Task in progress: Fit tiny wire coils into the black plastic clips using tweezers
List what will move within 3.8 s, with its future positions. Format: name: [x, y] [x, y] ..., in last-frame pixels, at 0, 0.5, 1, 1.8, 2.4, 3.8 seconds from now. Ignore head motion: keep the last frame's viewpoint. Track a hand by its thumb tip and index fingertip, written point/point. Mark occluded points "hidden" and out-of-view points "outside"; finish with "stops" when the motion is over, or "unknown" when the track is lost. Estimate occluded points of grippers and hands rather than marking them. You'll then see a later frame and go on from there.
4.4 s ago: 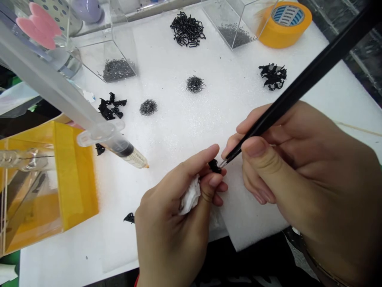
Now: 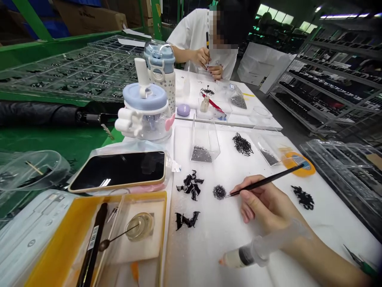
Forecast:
black tweezers: [267, 180] [285, 177] outside outside outside outside
right hand: [241, 190]/[240, 187] [260, 187]/[257, 187] outside outside outside outside

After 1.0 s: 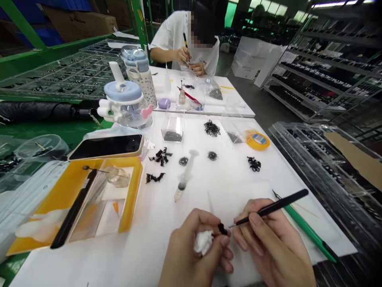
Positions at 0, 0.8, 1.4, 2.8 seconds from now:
right hand: [253, 214]/[249, 223] [242, 221]/[235, 224] [245, 221]/[241, 220] [247, 219]/[241, 217]

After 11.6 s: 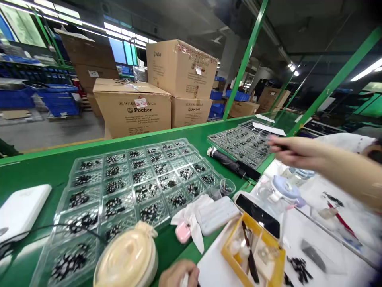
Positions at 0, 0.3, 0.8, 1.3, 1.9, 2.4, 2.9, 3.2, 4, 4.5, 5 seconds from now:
crumpled white tissue: [185, 280] hidden hidden hidden hidden hidden hidden hidden outside outside outside

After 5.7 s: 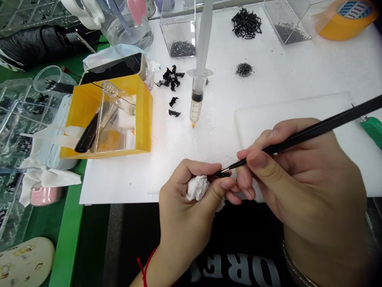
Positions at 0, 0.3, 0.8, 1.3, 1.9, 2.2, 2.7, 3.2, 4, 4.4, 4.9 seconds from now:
black tweezers: [301, 136] [299, 139] [296, 138] [293, 141] [289, 142] [289, 142] [288, 142] [287, 140] [292, 136] [292, 136] [294, 138]
right hand: [251, 158]/[272, 144] [255, 162]/[275, 145] [253, 159]/[269, 143] [255, 157]/[272, 146] [252, 155]/[270, 144] [250, 157]/[268, 145] [247, 157]/[268, 145] [246, 150]/[266, 144] [248, 156]/[263, 145] [249, 155]/[265, 144] [263, 148]/[276, 140]

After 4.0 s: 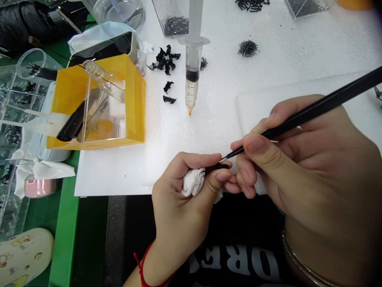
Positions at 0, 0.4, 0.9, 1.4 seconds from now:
black tweezers: [304, 116] [306, 115] [308, 118] [337, 124]
crumpled white tissue: [193, 182] [193, 182] [192, 181] [257, 168]
black plastic clip: [219, 167] [219, 166] [219, 165] [263, 157]
left hand: [226, 170]/[224, 164] [227, 171]/[225, 163] [226, 166]/[223, 158] [256, 169]/[273, 152]
right hand: [250, 143]/[267, 130] [251, 141]/[270, 128] [268, 132]/[284, 123] [323, 140]/[326, 116]

